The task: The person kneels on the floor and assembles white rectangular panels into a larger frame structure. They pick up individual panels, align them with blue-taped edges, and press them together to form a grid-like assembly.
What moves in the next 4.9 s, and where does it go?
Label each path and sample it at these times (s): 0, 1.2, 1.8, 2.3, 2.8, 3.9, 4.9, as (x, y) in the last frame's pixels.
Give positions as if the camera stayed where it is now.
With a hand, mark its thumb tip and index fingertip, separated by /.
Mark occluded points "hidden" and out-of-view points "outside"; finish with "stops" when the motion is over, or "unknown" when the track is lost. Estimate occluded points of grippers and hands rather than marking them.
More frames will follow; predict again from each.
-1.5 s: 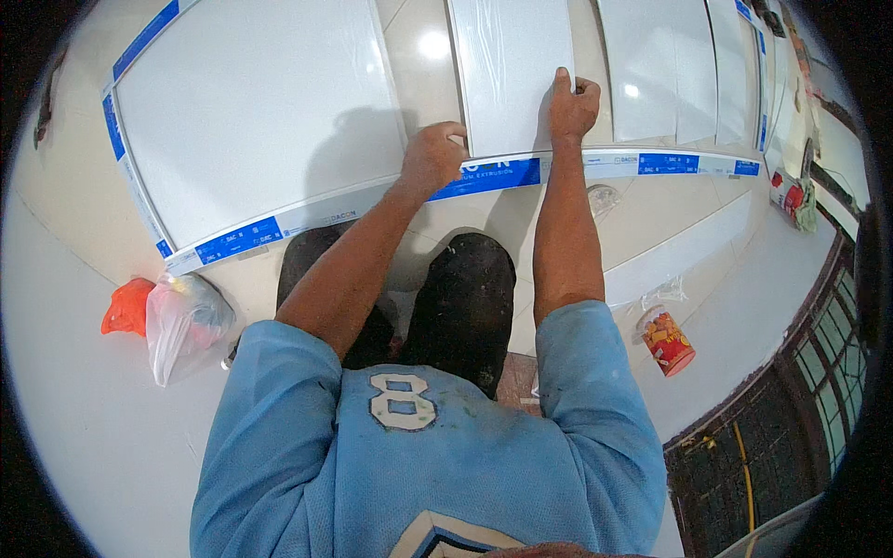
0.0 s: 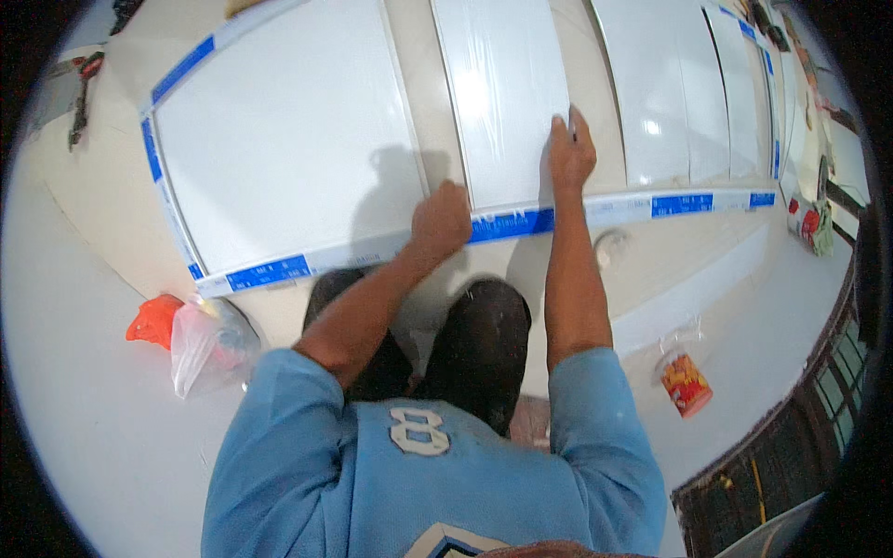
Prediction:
white rectangular panel: (502, 84) (451, 84) (457, 90) (457, 83) (460, 102) (442, 87) (453, 115)
left hand: (468, 208)/(458, 206) (429, 187)/(422, 136) (427, 190)/(421, 139) (427, 191)/(421, 139) (412, 181)/(409, 130) (350, 13)/outside outside
right hand: (557, 119)/(574, 110) (518, 127)/(539, 114) (519, 128)/(537, 117) (520, 128)/(534, 124) (500, 109)/(527, 99) (510, 107)/(527, 99) (506, 114)/(518, 117)

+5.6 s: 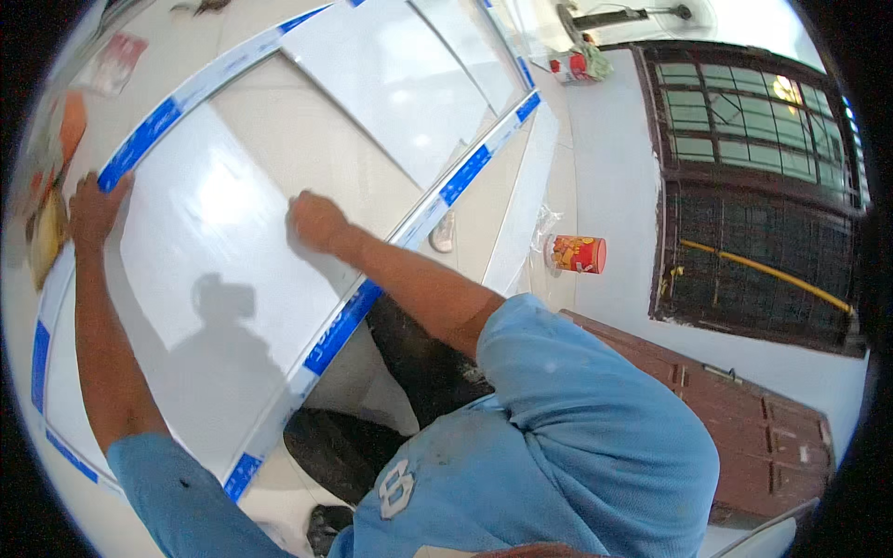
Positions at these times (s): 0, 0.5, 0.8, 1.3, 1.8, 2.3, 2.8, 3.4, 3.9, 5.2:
white rectangular panel: (227, 223) (239, 218) (248, 247) (252, 247) (222, 231) stops
white rectangular panel: (380, 95) (380, 95) (380, 95) (380, 95) (380, 95) (387, 79) (396, 83) (607, 301) (623, 417) (459, 284)
left hand: (125, 177)/(95, 176) (161, 144)/(129, 127) (174, 140)/(132, 118) (166, 145)/(129, 119) (163, 158)/(123, 126) (219, 149)/(189, 134) (311, 133)/(292, 129) (397, 333)/(369, 306) (478, 412)/(453, 392) (378, 259)/(362, 251)
right hand: (299, 224)/(302, 220) (292, 211)/(297, 208) (287, 205)/(287, 198) (327, 247)/(329, 250) (354, 205)/(349, 203) (404, 117)/(427, 95) (400, 130)/(403, 133) (607, 83)/(616, 61) (729, 209)/(736, 203) (507, 260)/(503, 247)

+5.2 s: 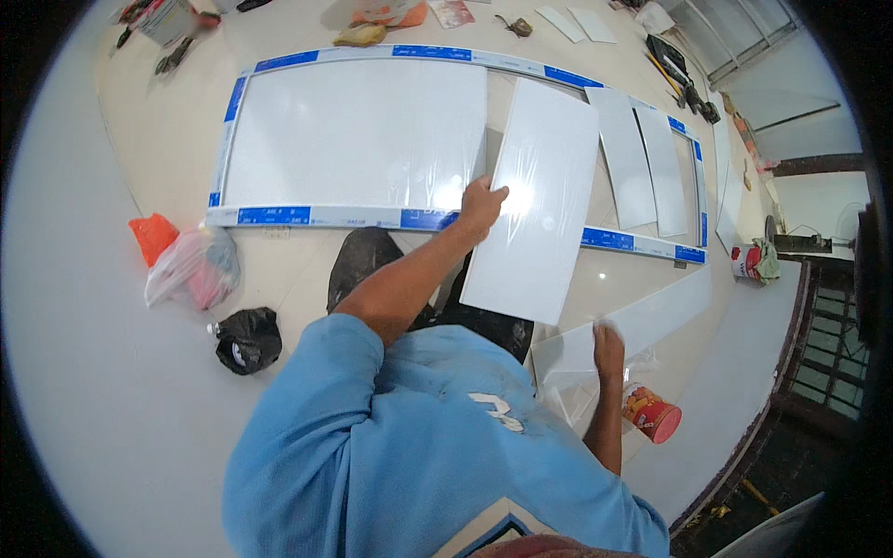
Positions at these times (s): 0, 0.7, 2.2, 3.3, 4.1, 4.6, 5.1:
white rectangular panel: (537, 193) (576, 208) (566, 177) (568, 201) (547, 151) (545, 152) (559, 156)
left hand: (508, 191)/(503, 187) (409, 86)/(407, 75) (416, 53)/(412, 53) (430, 261)/(438, 227) (438, 266)/(440, 225) (466, 247)/(478, 216) (503, 238)/(505, 220)
right hand: (587, 333)/(593, 329) (605, 236)/(612, 247) (479, 153)/(488, 164) (591, 244)/(589, 256) (565, 183)/(568, 198) (564, 178)/(566, 193) (581, 184)/(585, 198)

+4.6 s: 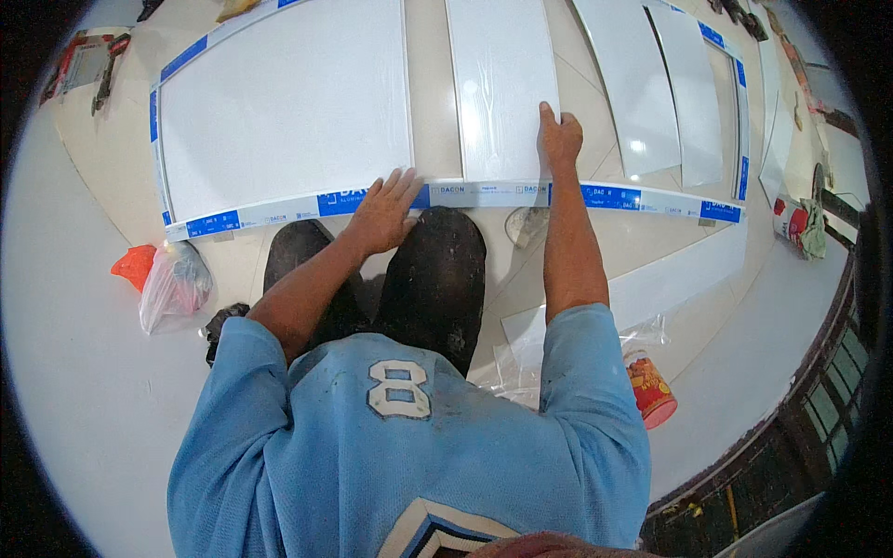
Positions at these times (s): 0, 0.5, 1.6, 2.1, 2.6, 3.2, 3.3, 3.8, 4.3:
white rectangular panel: (505, 77) (530, 78) (503, 42) (522, 60) (527, 75) (539, 90) (539, 89) (559, 94) (582, 101)
left hand: (408, 217)/(418, 178) (455, 199)/(460, 172) (449, 119)/(452, 124) (482, 121)/(483, 124) (503, 132)/(503, 136) (517, 160)/(511, 153) (513, 166)/(509, 159) (533, 158)/(528, 154) (554, 158)/(543, 155)
right hand: (542, 106)/(551, 122) (570, 111)/(579, 128) (566, 138)/(554, 154) (573, 120)/(568, 137) (577, 118)/(575, 138) (583, 110)/(584, 126) (583, 111)/(584, 127) (600, 112)/(598, 126) (619, 113)/(618, 127)

